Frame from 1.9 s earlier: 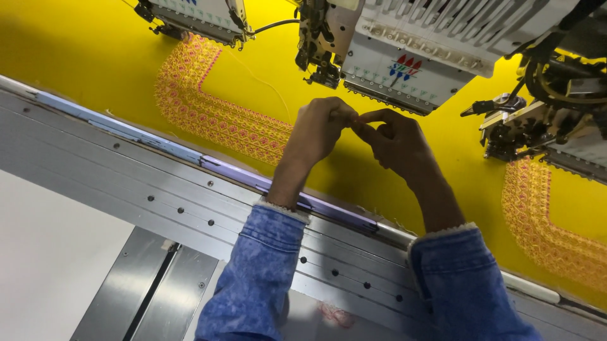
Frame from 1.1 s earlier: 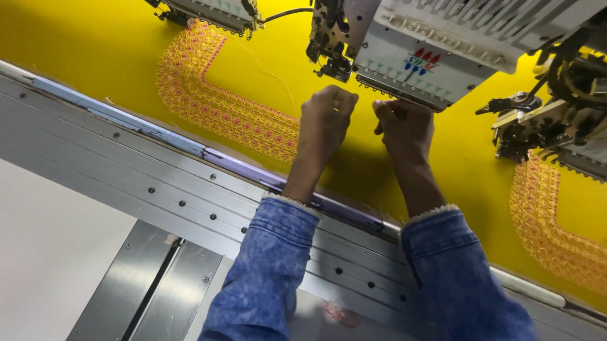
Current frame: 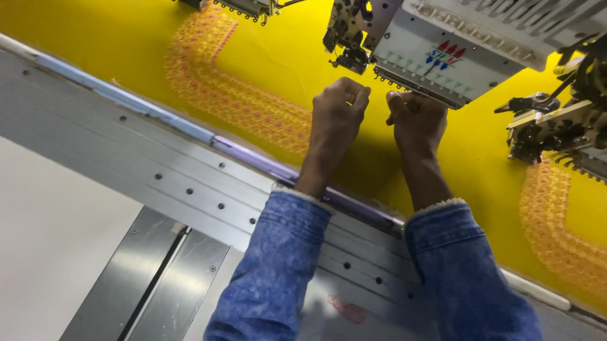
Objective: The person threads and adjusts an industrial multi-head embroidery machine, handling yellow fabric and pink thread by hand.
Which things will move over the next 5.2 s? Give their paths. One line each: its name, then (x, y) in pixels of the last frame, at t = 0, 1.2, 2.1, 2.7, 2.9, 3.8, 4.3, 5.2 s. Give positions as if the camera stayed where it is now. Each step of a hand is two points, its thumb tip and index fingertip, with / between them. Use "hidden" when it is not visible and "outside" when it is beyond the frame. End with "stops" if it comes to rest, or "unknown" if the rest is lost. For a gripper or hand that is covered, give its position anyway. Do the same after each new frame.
thin yellow embroidery thread: (374, 89) (395, 88) (377, 84) (379, 85) (380, 87) (389, 88) (391, 93) (368, 123)
left hand: (364, 88)/(364, 92) (382, 83)/(389, 90) (368, 90)/(378, 99) (368, 87)/(372, 93) (372, 88)/(373, 93) (380, 81)/(388, 95) (377, 87)/(375, 96) (363, 133)/(363, 135)
right hand: (394, 97)/(391, 98) (394, 91)/(395, 95) (393, 98)/(398, 94) (394, 90)/(400, 91) (392, 88)/(400, 88) (392, 105)/(392, 98) (389, 108)/(385, 99) (380, 97)/(377, 96)

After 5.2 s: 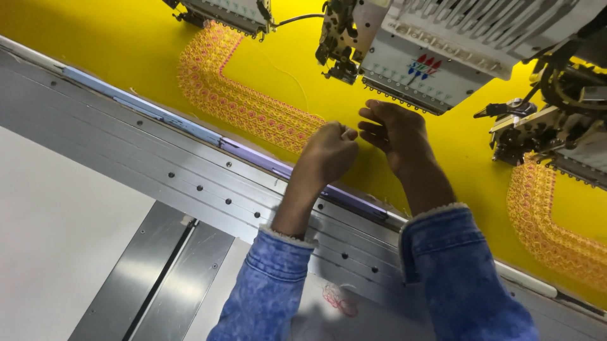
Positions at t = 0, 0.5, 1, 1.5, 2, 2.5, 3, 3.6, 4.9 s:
thin yellow embroidery thread: (361, 129) (380, 137) (385, 106) (381, 108) (375, 86) (372, 81) (406, 55) (386, 90) (390, 107)
left hand: (356, 138)/(357, 140) (360, 147)/(367, 147) (373, 142)/(381, 144) (375, 144)/(386, 141) (359, 125)/(344, 148) (356, 125)/(338, 146) (339, 118)/(324, 150) (341, 112)/(323, 151) (337, 118)/(325, 146)
right hand: (371, 104)/(369, 104) (407, 98)/(400, 93) (399, 78)/(389, 76) (383, 82)/(383, 86) (388, 80)/(387, 76) (377, 85)/(378, 81) (402, 54)/(406, 51) (386, 91)/(385, 87) (390, 108)/(390, 107)

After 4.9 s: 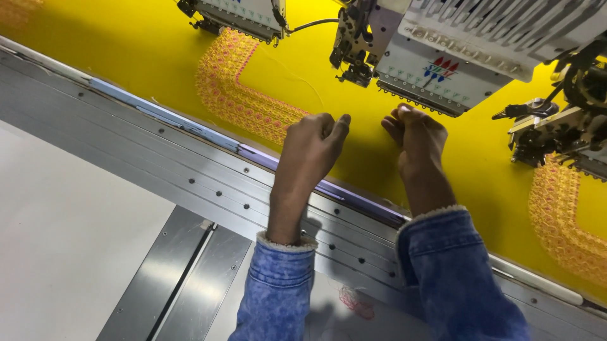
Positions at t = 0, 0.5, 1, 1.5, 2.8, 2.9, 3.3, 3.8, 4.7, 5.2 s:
thin yellow embroidery thread: (402, 107) (396, 101) (398, 98) (393, 106) (401, 114) (402, 113) (397, 106) (392, 99) (397, 105) (402, 105)
left hand: (349, 120)/(337, 148) (352, 123)/(342, 149) (351, 126)/(343, 151) (347, 122)/(339, 149) (396, 101)/(391, 94) (393, 100)/(389, 94) (389, 100)/(385, 98) (393, 97)/(386, 97) (382, 108)/(382, 101) (383, 109)/(383, 103)
right hand: (402, 109)/(402, 107) (397, 101)/(397, 101) (396, 99)/(397, 98) (391, 106)/(388, 107) (406, 133)/(404, 126) (407, 136)/(402, 126) (406, 138)/(401, 127) (403, 139)/(398, 129) (401, 107)/(407, 103) (404, 104)/(409, 103)

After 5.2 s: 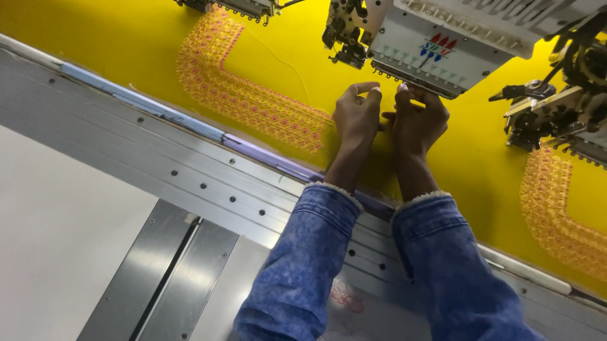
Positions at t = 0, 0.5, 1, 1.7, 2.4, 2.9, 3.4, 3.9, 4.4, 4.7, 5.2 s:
thin yellow embroidery thread: (396, 87) (396, 90) (390, 96) (386, 106) (398, 95) (390, 91) (389, 89) (392, 83) (356, 94) (356, 90) (368, 104)
left hand: (376, 91)/(376, 85) (380, 71)/(382, 84) (377, 85)/(379, 87) (368, 90)/(371, 89) (384, 85)/(385, 75) (373, 90)/(371, 83) (380, 92)/(377, 85) (388, 78)/(385, 77) (350, 95)/(349, 94) (350, 85)/(345, 82) (328, 96)/(331, 85)
right hand: (397, 86)/(403, 85) (397, 90)/(401, 88) (397, 101)/(399, 97) (392, 112)/(394, 106) (405, 101)/(409, 98) (396, 96)/(396, 83) (391, 107)/(392, 81) (394, 110)/(391, 82) (389, 115)/(389, 84) (400, 107)/(397, 86) (388, 99)/(381, 96)

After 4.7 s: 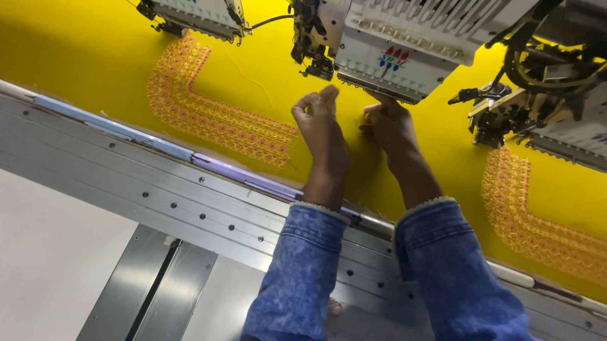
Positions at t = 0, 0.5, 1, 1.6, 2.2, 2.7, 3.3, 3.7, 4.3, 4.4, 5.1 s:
thin yellow embroidery thread: (327, 100) (337, 113) (335, 126) (353, 117) (362, 120) (364, 137) (344, 150) (336, 168) (342, 148) (343, 147) (337, 140)
left hand: (320, 96)/(317, 93) (299, 108)/(301, 98) (320, 133)/(320, 134) (352, 131)/(357, 130) (375, 131)/(379, 129) (359, 148)/(361, 154) (343, 141)/(342, 144) (338, 134)/(355, 135) (305, 175)/(323, 192) (299, 169)/(325, 183) (329, 118)/(342, 118)
right hand: (373, 114)/(369, 94) (360, 107)/(354, 104) (350, 89)/(356, 92) (350, 107)/(354, 88) (362, 71)/(359, 64) (377, 115)/(362, 119) (362, 172)/(351, 165) (348, 206)/(339, 204) (367, 102)/(363, 97) (364, 113)/(362, 106) (358, 142)/(350, 127)

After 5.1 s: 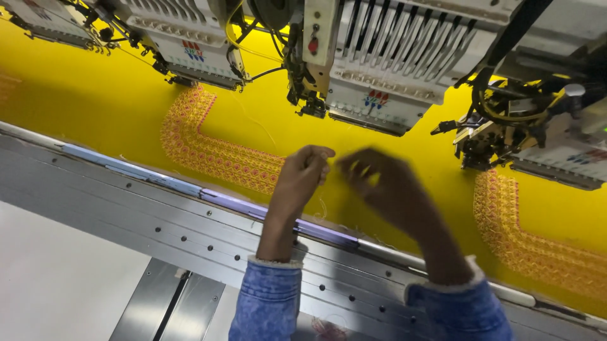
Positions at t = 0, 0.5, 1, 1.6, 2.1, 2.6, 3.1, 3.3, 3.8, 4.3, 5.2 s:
thin yellow embroidery thread: (329, 175) (354, 123) (357, 141) (343, 184) (327, 194) (334, 193) (328, 186) (324, 190) (323, 181) (316, 205) (324, 178)
left hand: (321, 156)/(334, 155) (336, 150)/(342, 158) (335, 157)/(340, 169) (322, 223)/(343, 225) (328, 164)/(341, 164) (308, 241)/(304, 263) (333, 155)/(347, 161) (326, 160)/(337, 149) (289, 202)/(299, 214) (324, 162)/(335, 161) (299, 203)/(313, 206)
right hand: (348, 177)/(340, 163) (396, 52)/(398, 15) (378, 70)/(367, 55) (354, 145)/(346, 140) (315, 232)/(316, 244) (357, 139)/(346, 130) (333, 215)/(325, 219) (336, 215)/(328, 226) (354, 137)/(347, 137) (333, 217)/(320, 226) (359, 141)/(362, 129)

